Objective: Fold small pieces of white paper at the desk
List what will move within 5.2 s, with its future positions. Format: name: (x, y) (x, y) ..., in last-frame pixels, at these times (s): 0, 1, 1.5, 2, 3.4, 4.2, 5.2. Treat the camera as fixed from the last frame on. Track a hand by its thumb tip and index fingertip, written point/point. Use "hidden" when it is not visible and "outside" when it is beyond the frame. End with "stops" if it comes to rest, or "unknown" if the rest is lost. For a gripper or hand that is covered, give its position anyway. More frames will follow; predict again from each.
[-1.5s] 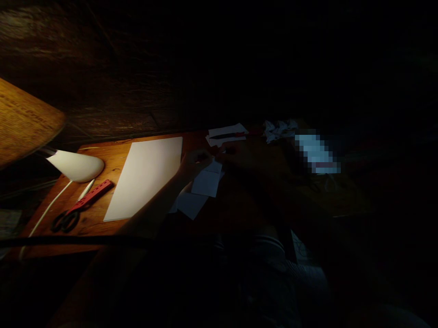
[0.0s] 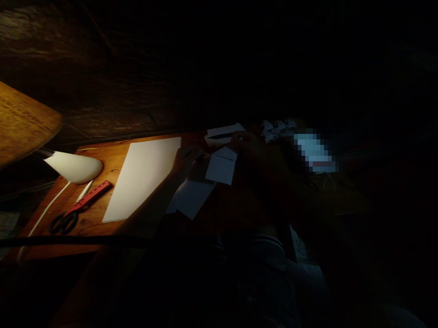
left hand: (203, 152)/(203, 157) (209, 155)/(203, 160) (208, 154)/(206, 146) (213, 158)/(210, 148) (200, 149)/(207, 153) (211, 154)/(206, 153) (199, 146)/(192, 156)
right hand: (229, 145)/(234, 145) (211, 160)/(223, 162) (215, 153)/(224, 157) (212, 153)/(225, 157) (220, 157)/(216, 155) (215, 154)/(219, 157) (216, 150)/(221, 155)

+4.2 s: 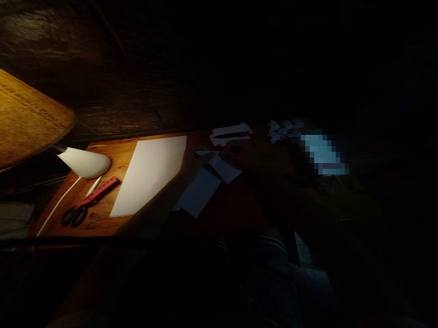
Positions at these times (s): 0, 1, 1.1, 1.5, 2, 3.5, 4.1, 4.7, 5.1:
small folded white paper: (222, 165) (222, 163) (221, 163) (223, 162) (224, 162) (210, 149) (217, 144) (218, 153) (217, 154)
left hand: (216, 154)/(211, 153) (205, 145)/(197, 154) (205, 145)/(196, 154) (205, 144)/(203, 147) (215, 158)/(214, 147) (206, 153)/(202, 147) (211, 149)/(208, 149) (217, 152)/(213, 149) (214, 149)/(212, 153)
right hand: (220, 153)/(224, 157) (221, 150)/(226, 154) (220, 149)/(227, 155) (221, 147)/(229, 155) (222, 146)/(227, 153) (221, 156)/(219, 145) (219, 151)/(220, 148) (220, 154)/(223, 156) (224, 156)/(222, 156)

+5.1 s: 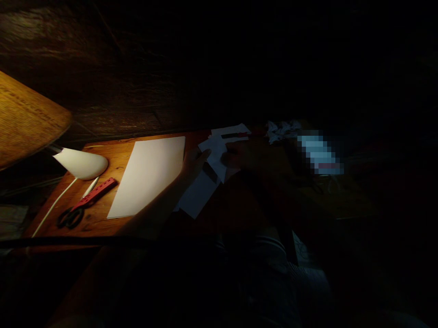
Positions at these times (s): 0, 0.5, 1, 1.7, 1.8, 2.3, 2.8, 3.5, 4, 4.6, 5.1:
small folded white paper: (216, 155) (216, 156) (215, 160) (213, 163) (213, 161) (214, 159) (213, 161) (212, 164) (214, 163) (217, 163) (219, 162)
left hand: (213, 150)/(210, 153) (213, 151)/(210, 158) (211, 147)/(210, 154) (213, 149)/(209, 155) (214, 149)/(211, 150) (213, 150)/(212, 150) (207, 143)/(208, 152) (210, 148)/(204, 155) (211, 153)/(207, 153) stops
right hand: (223, 156)/(220, 156) (221, 153)/(223, 150) (220, 150)/(221, 148) (218, 156)/(214, 156) (216, 156)/(214, 151) (219, 150)/(221, 145) (218, 153)/(217, 146) (217, 157)/(212, 156) (217, 155)/(214, 152) (216, 152)/(218, 151) (217, 150)/(220, 152)

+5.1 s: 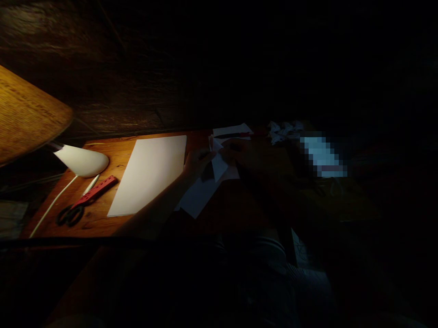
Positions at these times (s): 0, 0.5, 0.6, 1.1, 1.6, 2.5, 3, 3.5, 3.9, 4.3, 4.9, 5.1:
small folded white paper: (220, 162) (221, 163) (221, 163) (225, 172) (226, 172) (226, 175) (225, 174) (225, 174) (225, 174) (223, 175) stops
left hand: (216, 153)/(212, 160) (217, 156)/(212, 160) (216, 155)/(211, 161) (219, 160)/(216, 166) (220, 161)/(216, 167) (221, 162)/(215, 169) stops
right hand: (219, 150)/(222, 152) (219, 153)/(224, 151) (219, 152)/(225, 151) (218, 152)/(223, 154) (219, 151)/(224, 154) (220, 151)/(224, 153) (221, 148)/(229, 154) (222, 149)/(229, 155) (221, 148)/(228, 155) (220, 148)/(230, 157) (222, 146)/(233, 152) (222, 147)/(232, 153)

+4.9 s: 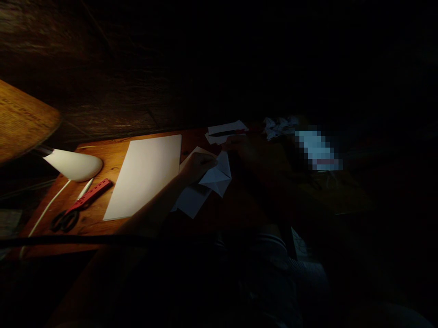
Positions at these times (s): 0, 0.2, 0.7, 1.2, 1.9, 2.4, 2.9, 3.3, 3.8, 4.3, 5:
small folded white paper: (218, 175) (218, 175) (214, 161) (213, 159) (212, 155) (216, 162) (215, 172) stops
left hand: (218, 163)/(209, 171) (218, 163)/(210, 171) (210, 153)/(205, 162) (208, 150)/(204, 160) (205, 148)/(198, 160) (212, 153)/(208, 161) (212, 150)/(206, 159) (210, 150)/(206, 160) (211, 149)/(205, 160) (211, 149)/(204, 161) (210, 145)/(200, 161)
right hand: (217, 145)/(229, 150) (217, 145)/(227, 151) (211, 150)/(222, 157) (212, 153)/(224, 158) (216, 149)/(222, 155) (212, 156)/(221, 158) (211, 166)/(219, 164) (210, 167)/(217, 164) (210, 168)/(218, 164) (210, 171)/(218, 166) (209, 170)/(218, 171)

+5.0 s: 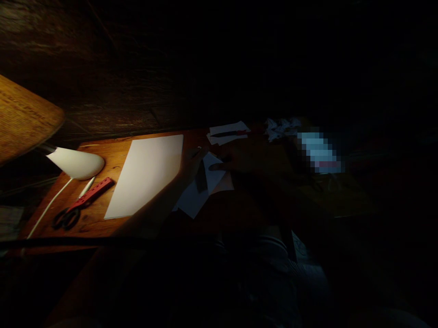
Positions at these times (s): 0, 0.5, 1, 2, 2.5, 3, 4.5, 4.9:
small folded white paper: (215, 173) (217, 171) (215, 171) (212, 171) (212, 169) (211, 168) stops
left hand: (212, 145)/(202, 161) (215, 155)/(209, 163) (215, 155)/(210, 159) (214, 155)/(210, 158) (214, 152)/(209, 153) (213, 154)/(209, 153) (199, 141)/(192, 151) (212, 149)/(206, 149)
right hand: (210, 170)/(219, 171) (210, 169)/(218, 166) (210, 163)/(223, 164) (213, 158)/(222, 163) (214, 157)/(223, 162) (217, 156)/(222, 160) stops

